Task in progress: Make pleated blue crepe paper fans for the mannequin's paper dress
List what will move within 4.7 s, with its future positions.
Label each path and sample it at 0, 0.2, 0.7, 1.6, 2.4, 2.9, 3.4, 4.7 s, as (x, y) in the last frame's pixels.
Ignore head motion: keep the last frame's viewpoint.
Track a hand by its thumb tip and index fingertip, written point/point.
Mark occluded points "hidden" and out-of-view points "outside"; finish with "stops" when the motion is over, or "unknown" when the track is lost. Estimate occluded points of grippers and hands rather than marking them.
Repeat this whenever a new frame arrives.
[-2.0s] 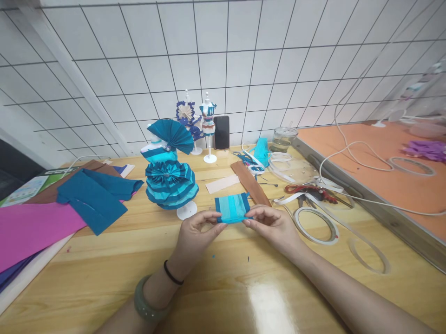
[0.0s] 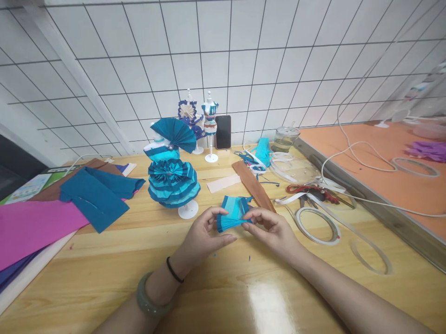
left hand: (235, 239)/(228, 215) (235, 236)/(229, 218) (229, 227)/(227, 222) (230, 226)/(220, 203) (227, 225)/(218, 208) (231, 230)/(236, 225) (225, 226)/(230, 220) (226, 224)/(228, 223)

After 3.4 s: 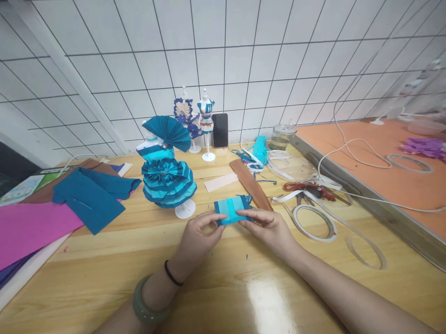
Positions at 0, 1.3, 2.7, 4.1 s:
striped blue crepe paper piece: (231, 211) (231, 212) (227, 218) (235, 225)
left hand: (222, 225)/(227, 219) (223, 223)/(225, 222) (224, 225)/(228, 228) (226, 231)/(232, 236)
right hand: (241, 222)/(236, 214) (244, 220)/(238, 219) (239, 227)/(234, 221) (259, 196)/(250, 194)

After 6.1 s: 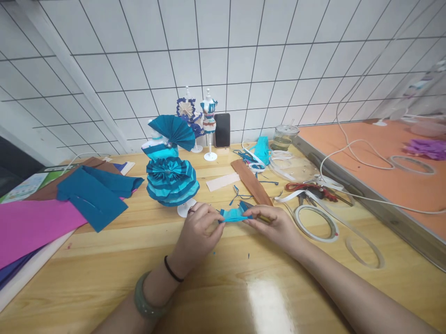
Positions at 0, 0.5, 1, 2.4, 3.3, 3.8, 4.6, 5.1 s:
left hand: (221, 222)/(225, 222) (228, 229)/(225, 206) (224, 222)/(223, 217) (227, 222)/(225, 221) (227, 226)/(227, 216) (222, 227)/(227, 215) (227, 224)/(222, 219) (232, 231)/(228, 226)
right hand: (247, 221)/(243, 218) (248, 216)/(246, 214) (247, 219)/(245, 216) (250, 218)/(248, 213) (249, 218)/(247, 217) (249, 216)/(248, 214) (244, 223)/(243, 218) (240, 232)/(238, 200)

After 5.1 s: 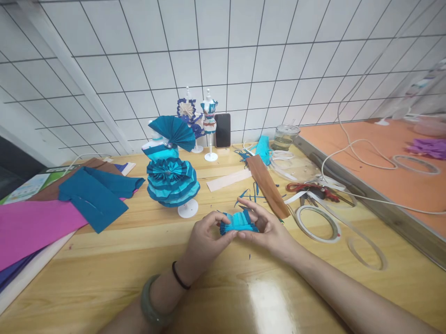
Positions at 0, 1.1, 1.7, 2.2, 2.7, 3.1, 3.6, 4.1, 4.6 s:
striped blue crepe paper piece: (238, 222) (236, 217) (236, 215) (233, 214) (233, 213) (233, 213) (233, 217) (234, 219) (233, 212)
left hand: (233, 232)/(229, 227) (229, 226)/(232, 220) (229, 226)/(229, 219) (228, 226)/(229, 219) (226, 224)/(227, 217) (226, 224)/(226, 218) (225, 223)/(226, 221) (225, 224)/(227, 222) (210, 212)/(215, 209)
right hand: (241, 233)/(238, 200) (245, 223)/(244, 195) (250, 218)/(264, 218) (247, 220)/(241, 210) (249, 220)/(241, 211) (251, 219)/(243, 213) (251, 220)/(244, 219) stops

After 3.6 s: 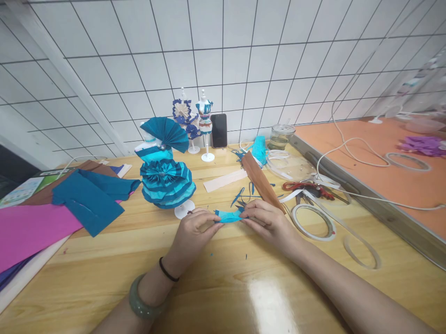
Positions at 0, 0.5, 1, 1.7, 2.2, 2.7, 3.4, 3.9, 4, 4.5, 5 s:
left hand: (221, 224)/(222, 221) (221, 225)/(223, 223) (206, 213)/(211, 209) (223, 227)/(228, 231) (224, 227)/(227, 232) (225, 229)/(229, 233) (220, 226)/(227, 220) (219, 223)/(220, 207) (219, 224)/(218, 202) (219, 225)/(221, 215) (217, 222)/(219, 220)
right hand: (247, 220)/(239, 219) (246, 222)/(240, 221) (246, 219)/(241, 219) (240, 230)/(231, 213) (235, 235)/(229, 221) (235, 234)/(228, 219) (240, 226)/(237, 226) (244, 222)/(242, 222) (244, 221)/(242, 222) (242, 224)/(240, 224) (244, 221)/(238, 216)

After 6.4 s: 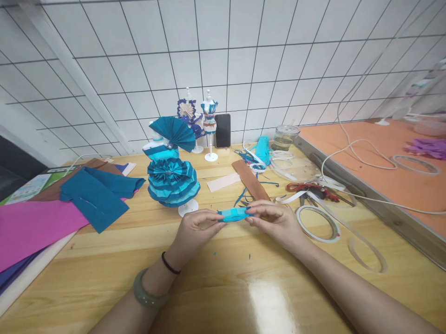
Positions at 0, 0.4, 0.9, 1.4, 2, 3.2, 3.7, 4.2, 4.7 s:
striped blue crepe paper piece: (234, 214) (234, 214) (235, 215) (235, 216) (234, 216) (233, 217) (233, 215) (230, 228) (229, 235)
left hand: (224, 224)/(225, 219) (224, 224)/(222, 220) (224, 223)/(219, 221) (223, 223)/(219, 213) (223, 221)/(226, 216) (224, 223)/(227, 218) (224, 225)/(225, 211) (220, 214)/(224, 210) (233, 231)/(231, 228)
right hand: (249, 220)/(246, 215) (249, 218)/(247, 215) (249, 219)/(250, 214) (249, 218)/(253, 213) (248, 218)/(242, 212) (249, 218)/(243, 218) (250, 215)/(245, 215) (251, 222)/(243, 222) (248, 230)/(237, 230)

